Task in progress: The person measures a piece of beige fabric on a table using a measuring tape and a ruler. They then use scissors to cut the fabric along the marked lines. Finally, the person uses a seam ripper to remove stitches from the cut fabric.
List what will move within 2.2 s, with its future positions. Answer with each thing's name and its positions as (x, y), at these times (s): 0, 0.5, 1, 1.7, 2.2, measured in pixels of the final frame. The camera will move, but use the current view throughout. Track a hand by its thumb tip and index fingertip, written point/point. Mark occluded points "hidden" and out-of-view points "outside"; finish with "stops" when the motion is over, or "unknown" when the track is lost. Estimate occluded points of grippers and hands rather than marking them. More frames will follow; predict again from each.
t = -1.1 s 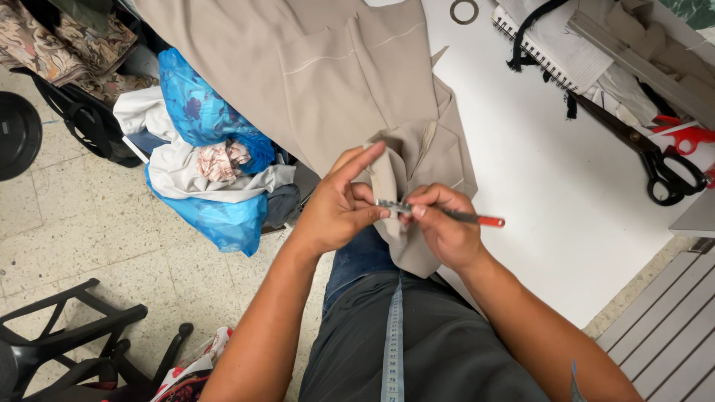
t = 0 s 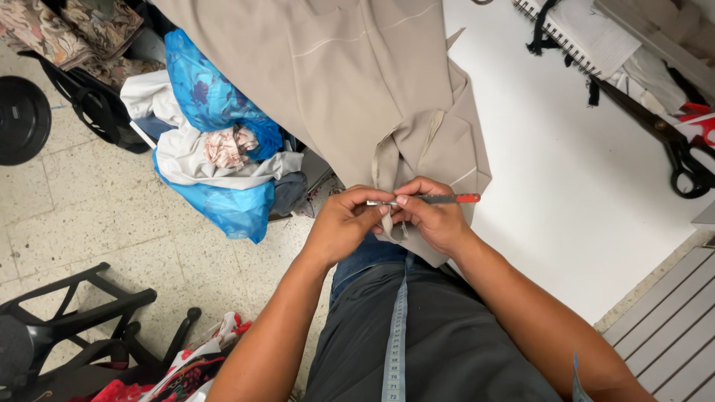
slim craft knife with red end: (425, 200) (428, 202) (434, 226) (411, 218) (417, 207)
left hand: (385, 206)/(392, 194) (386, 217)/(383, 176) (387, 235)/(381, 158) (363, 223)/(358, 220) (373, 236)/(366, 188)
right hand: (399, 198)/(395, 194) (409, 197)/(398, 193) (415, 221)/(403, 214) (385, 216)/(376, 210) (395, 203)/(383, 196)

